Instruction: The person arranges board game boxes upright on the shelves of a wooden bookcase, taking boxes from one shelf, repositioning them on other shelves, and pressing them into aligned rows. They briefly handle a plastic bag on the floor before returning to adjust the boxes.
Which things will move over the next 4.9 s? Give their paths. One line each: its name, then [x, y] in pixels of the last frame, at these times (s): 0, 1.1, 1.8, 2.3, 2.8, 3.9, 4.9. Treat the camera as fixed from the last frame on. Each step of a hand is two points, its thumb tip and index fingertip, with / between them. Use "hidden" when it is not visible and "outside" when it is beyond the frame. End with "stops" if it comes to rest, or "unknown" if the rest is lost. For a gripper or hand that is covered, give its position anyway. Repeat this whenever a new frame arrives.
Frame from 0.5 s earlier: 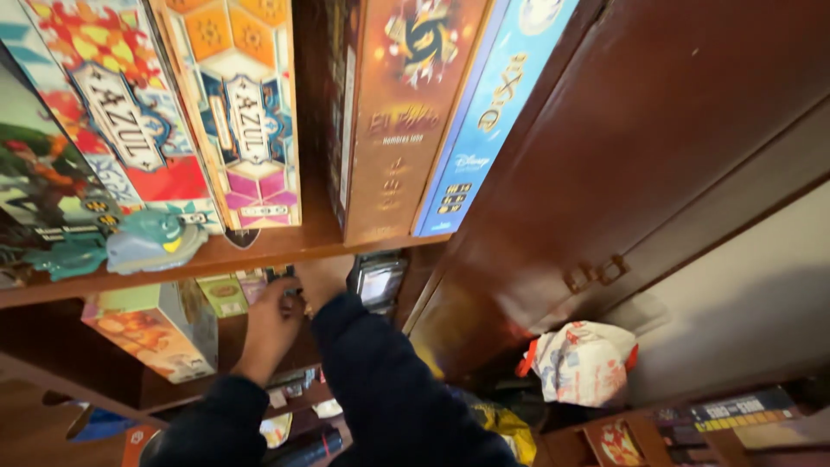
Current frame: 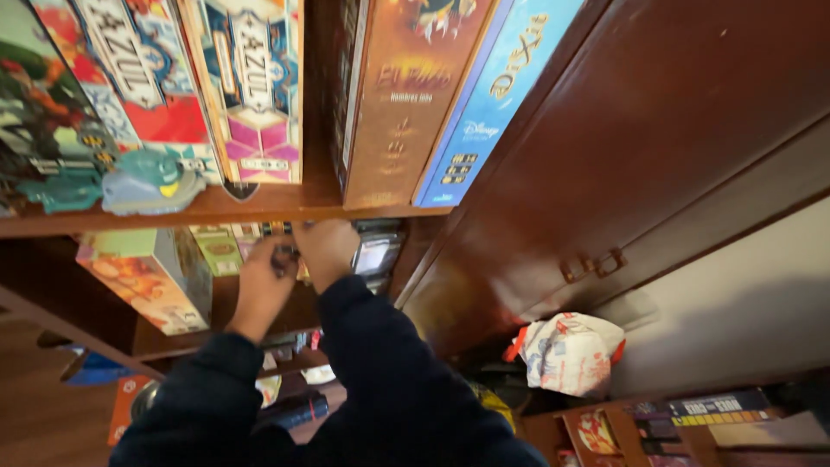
bunch of dark card packs in clear plastic cases: [283, 253] [317, 245] [318, 242] [322, 255] [323, 280] [323, 335] [311, 272]
left hand: [291, 260]/[294, 243] [288, 244]/[278, 227] [346, 272]/[298, 246] [365, 307]/[308, 265] [280, 326]/[277, 273] [306, 362]/[314, 299] [303, 311]/[281, 288]
right hand: [298, 218]/[314, 233] [309, 264]/[338, 264] [287, 259]/[340, 234] [290, 270]/[350, 244] [308, 277]/[343, 265] [336, 311]/[309, 330] [311, 327]/[348, 274]

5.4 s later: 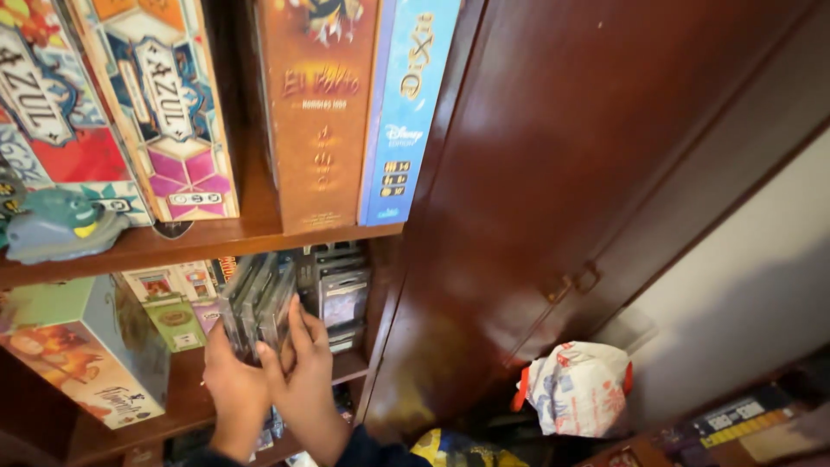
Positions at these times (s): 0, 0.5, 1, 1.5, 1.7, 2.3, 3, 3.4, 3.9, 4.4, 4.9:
bunch of dark card packs in clear plastic cases: [258, 306] [245, 346] [258, 343] [265, 311] [270, 300] [273, 288] [264, 272] [261, 271] [257, 268] [256, 268] [267, 270]
left hand: [279, 342]/[234, 312] [265, 362]/[227, 327] [286, 351]/[241, 327] [277, 300]/[236, 296] [277, 293]/[245, 285] [278, 286]/[252, 279] [258, 291]/[254, 268] [261, 297]/[263, 269] [255, 300]/[258, 269] [255, 299]/[252, 267] [269, 383]/[266, 354]
right hand: [266, 347]/[298, 300] [261, 363]/[285, 322] [273, 353]/[289, 318] [277, 305]/[293, 279] [278, 293]/[297, 268] [290, 284]/[300, 259] [250, 276]/[293, 251] [248, 300]/[276, 271] [239, 300]/[267, 272] [246, 312]/[264, 275] [266, 389]/[266, 353]

